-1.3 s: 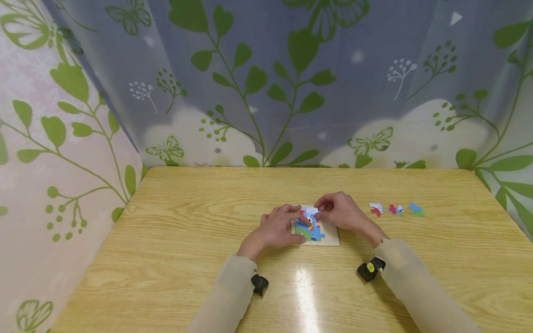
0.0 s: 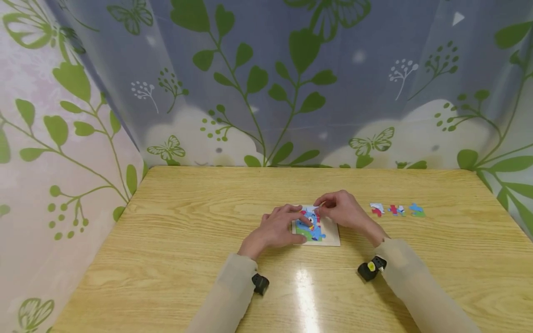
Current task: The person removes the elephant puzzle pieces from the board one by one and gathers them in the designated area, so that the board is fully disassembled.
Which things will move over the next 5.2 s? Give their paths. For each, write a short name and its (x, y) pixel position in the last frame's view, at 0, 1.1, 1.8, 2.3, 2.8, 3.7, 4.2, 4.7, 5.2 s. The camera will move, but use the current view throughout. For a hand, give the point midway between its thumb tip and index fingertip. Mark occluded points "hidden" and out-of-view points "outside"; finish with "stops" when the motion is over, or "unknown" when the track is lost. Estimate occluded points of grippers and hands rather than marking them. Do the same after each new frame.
white, blue and magenta puzzle piece: (312, 212) (327, 219) (351, 225) (368, 230) (382, 232) stops
right hand: (314, 207) (330, 211) (351, 216) (368, 221) (380, 223) (379, 221) (365, 217) (334, 215) (319, 217)

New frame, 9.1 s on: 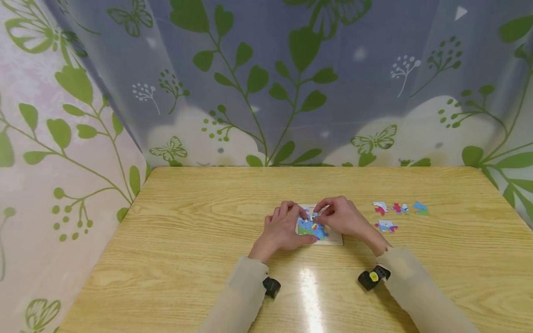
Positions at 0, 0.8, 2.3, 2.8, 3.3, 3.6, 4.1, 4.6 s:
blue puzzle piece with elephant eye: (314, 220) (319, 221) (393, 230) (411, 232) (411, 230) stops
right hand: (314, 214) (318, 212) (390, 220) (407, 222) (406, 218) stops

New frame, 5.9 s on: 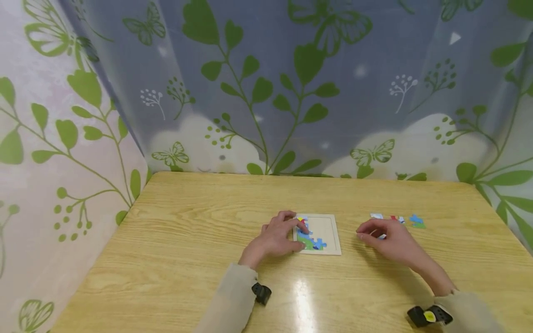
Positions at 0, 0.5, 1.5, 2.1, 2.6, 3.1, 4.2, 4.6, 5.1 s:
green and blue puzzle piece with dark spot: (317, 244) (317, 244) (317, 244) (317, 244) (318, 243) (316, 243) (325, 242) (335, 243) (354, 243)
right hand: (353, 231) (336, 233) (319, 238) (317, 241) (318, 241) (319, 239) (328, 236) (338, 237) (355, 237)

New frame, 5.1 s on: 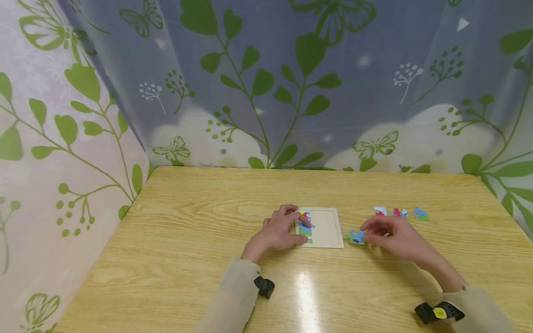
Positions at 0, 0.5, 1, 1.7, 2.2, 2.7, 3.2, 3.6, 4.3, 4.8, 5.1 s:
green and blue puzzle piece with dark spot: (356, 237) (376, 237) (402, 233) (429, 231) stops
left hand: (306, 230) (306, 230) (305, 230) (305, 229) (305, 230) (305, 230) (305, 230) (305, 232) (301, 234) (297, 235) (296, 235)
right hand: (358, 230) (377, 229) (404, 226) (426, 225) (427, 225) (425, 223) (426, 222) (411, 220) (372, 219) (347, 218) (335, 218)

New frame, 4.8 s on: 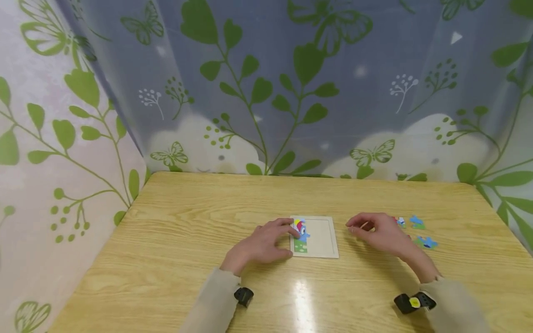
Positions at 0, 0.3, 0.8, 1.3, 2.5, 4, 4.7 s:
right hand: (345, 225) (332, 225) (314, 223) (307, 224) (303, 225) (302, 216) (303, 216)

